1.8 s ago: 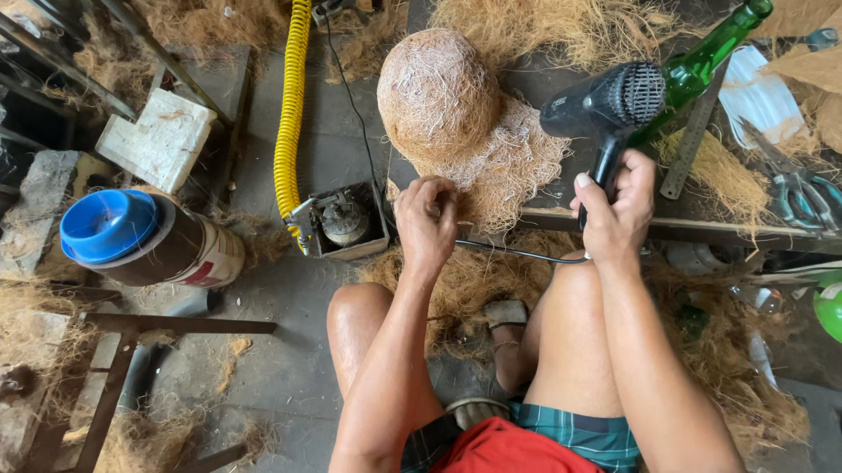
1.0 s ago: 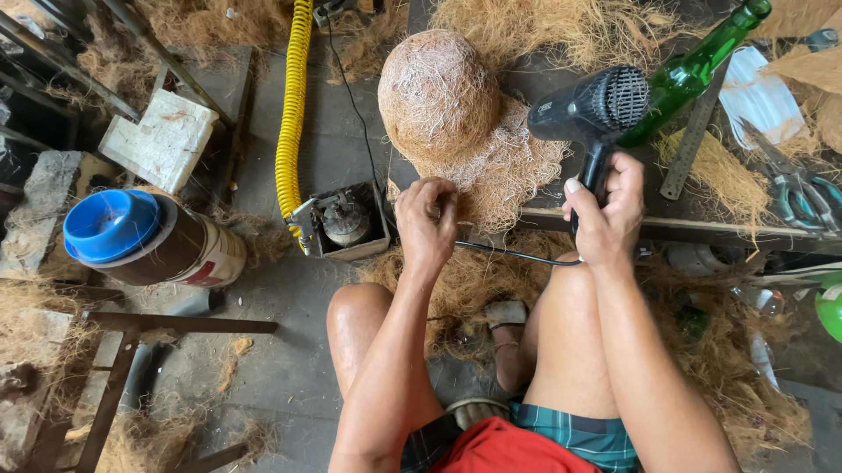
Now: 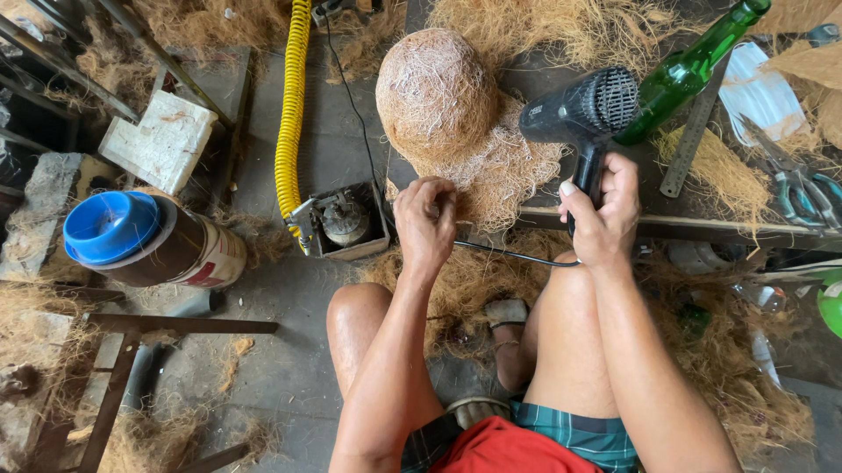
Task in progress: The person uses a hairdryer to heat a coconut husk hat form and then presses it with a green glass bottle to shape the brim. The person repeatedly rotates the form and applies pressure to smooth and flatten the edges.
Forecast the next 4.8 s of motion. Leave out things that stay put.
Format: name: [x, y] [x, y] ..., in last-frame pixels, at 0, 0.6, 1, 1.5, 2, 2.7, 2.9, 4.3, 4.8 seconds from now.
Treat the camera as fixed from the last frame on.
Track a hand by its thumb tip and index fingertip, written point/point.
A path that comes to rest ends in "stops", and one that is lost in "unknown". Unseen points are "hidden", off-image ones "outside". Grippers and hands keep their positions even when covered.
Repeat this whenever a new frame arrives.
black hair dryer: [583, 116] [583, 116] [550, 139] [542, 159] [540, 167] [583, 144] [563, 150] [527, 179] [539, 171]
right hand: [568, 185]/[595, 161] [568, 186]/[594, 161] [550, 208]/[569, 177] [545, 226]/[564, 193] [544, 234]/[561, 202] [568, 217]/[594, 189] [554, 221]/[577, 192] [525, 243]/[550, 214] [530, 236]/[555, 208]

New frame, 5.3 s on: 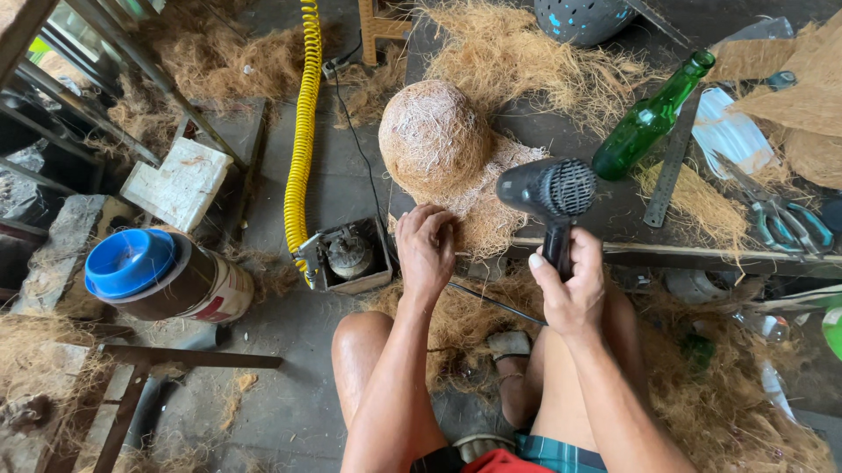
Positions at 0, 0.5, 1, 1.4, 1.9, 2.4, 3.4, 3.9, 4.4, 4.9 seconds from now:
black hair dryer: [550, 196] [577, 179] [530, 155] [509, 123] [514, 117] [510, 116] [507, 115] [507, 115] [502, 115] [484, 119]
right hand: [537, 255]/[562, 232] [558, 240]/[584, 220] [517, 223]/[538, 196] [500, 193]/[518, 164] [502, 187]/[525, 160] [503, 186]/[524, 159] [501, 186]/[520, 159] [501, 185]/[520, 158] [496, 187]/[514, 157] [480, 187]/[497, 157]

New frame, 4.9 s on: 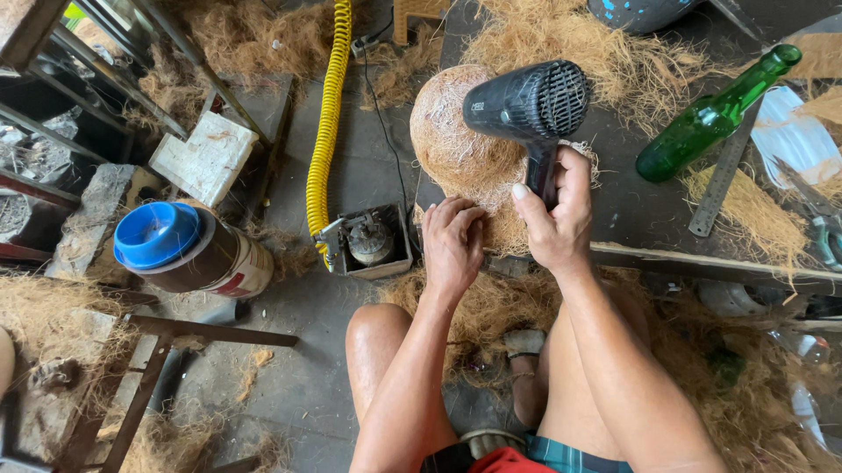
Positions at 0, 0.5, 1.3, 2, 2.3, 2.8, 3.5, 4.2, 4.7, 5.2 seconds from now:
black hair dryer: [531, 110] [551, 101] [550, 98] [528, 142] [549, 131] [526, 143] [520, 143] [492, 105] [499, 94] [532, 89]
right hand: [520, 184]/[541, 153] [537, 179]/[561, 146] [538, 177]/[561, 145] [532, 213]/[548, 181] [536, 205]/[561, 171] [527, 214]/[544, 181] [523, 213]/[541, 181] [488, 178]/[508, 151] [490, 168]/[511, 142] [515, 163]/[540, 139]

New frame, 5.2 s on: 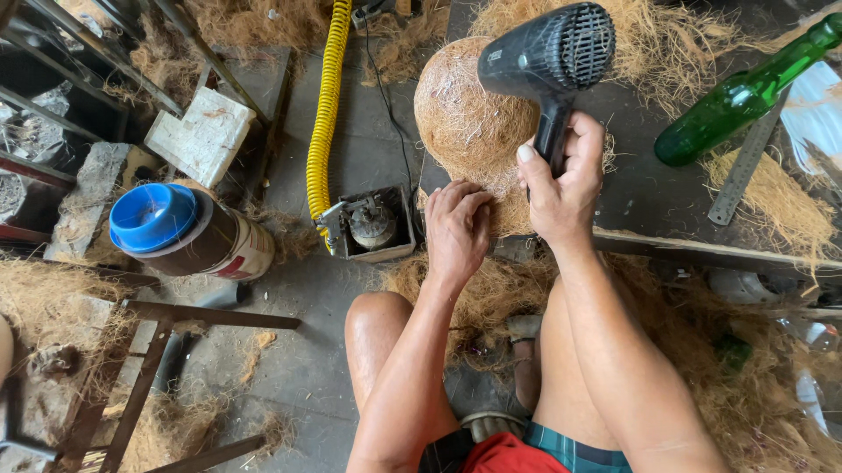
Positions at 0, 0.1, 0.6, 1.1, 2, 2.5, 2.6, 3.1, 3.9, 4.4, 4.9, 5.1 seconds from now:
black hair dryer: [549, 63] [559, 62] [587, 73] [616, 76] [520, 76] [514, 78] [512, 78] [513, 77] [527, 77] [506, 89] [493, 122] [527, 133]
right hand: [527, 146]/[555, 119] [534, 147]/[565, 118] [555, 157]/[586, 128] [579, 157]/[610, 132] [509, 156]/[533, 128] [503, 158]/[534, 129] [500, 159]/[533, 128] [501, 156]/[529, 128] [511, 159]/[539, 127] [495, 172]/[524, 138] [498, 194]/[515, 160] [526, 209]/[545, 174]

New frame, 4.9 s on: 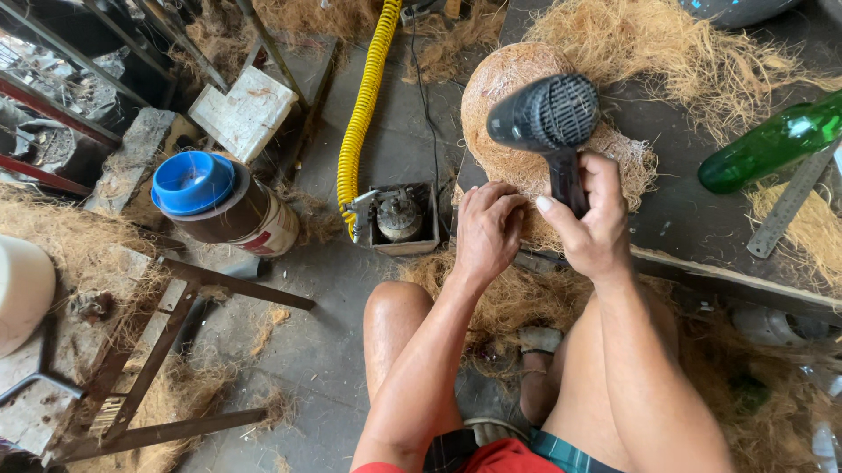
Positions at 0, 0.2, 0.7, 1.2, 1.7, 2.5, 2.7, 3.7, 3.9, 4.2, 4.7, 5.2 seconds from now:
black hair dryer: [549, 124] [581, 139] [593, 149] [582, 135] [560, 90] [542, 89] [551, 86] [568, 96] [581, 103] [572, 131] [603, 149] [638, 168]
right hand: [544, 195]/[564, 164] [569, 213]/[593, 181] [584, 222]/[606, 190] [571, 208]/[595, 180] [541, 168]/[571, 140] [531, 166]/[558, 138] [536, 163]/[566, 134] [554, 174]/[582, 146] [564, 177]/[593, 152] [562, 201]/[587, 175] [581, 219]/[610, 192] [614, 243]/[647, 214]

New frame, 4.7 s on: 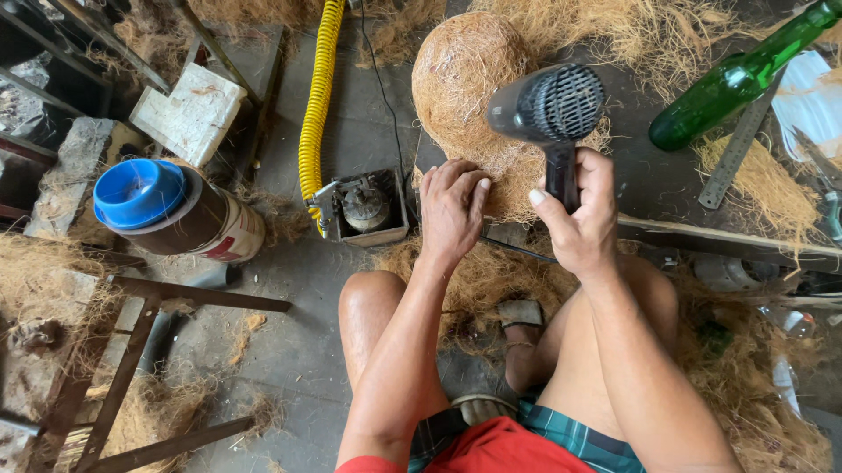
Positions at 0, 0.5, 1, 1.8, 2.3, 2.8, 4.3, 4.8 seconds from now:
black hair dryer: [550, 114] [588, 131] [638, 131] [647, 123] [639, 124] [637, 121] [611, 124] [658, 114]
left hand: [488, 182]/[487, 178] [487, 183]/[488, 176] [493, 190]/[491, 177] [493, 192]/[488, 175] [494, 192]/[489, 175] [494, 192]/[487, 176] [487, 185]/[487, 171] [502, 190]/[505, 169]
right hand: [535, 189]/[561, 158] [571, 209]/[600, 177] [610, 204]/[642, 180] [615, 195]/[645, 174] [609, 194]/[639, 174] [610, 192]/[636, 173] [591, 196]/[617, 173] [622, 182]/[651, 162]

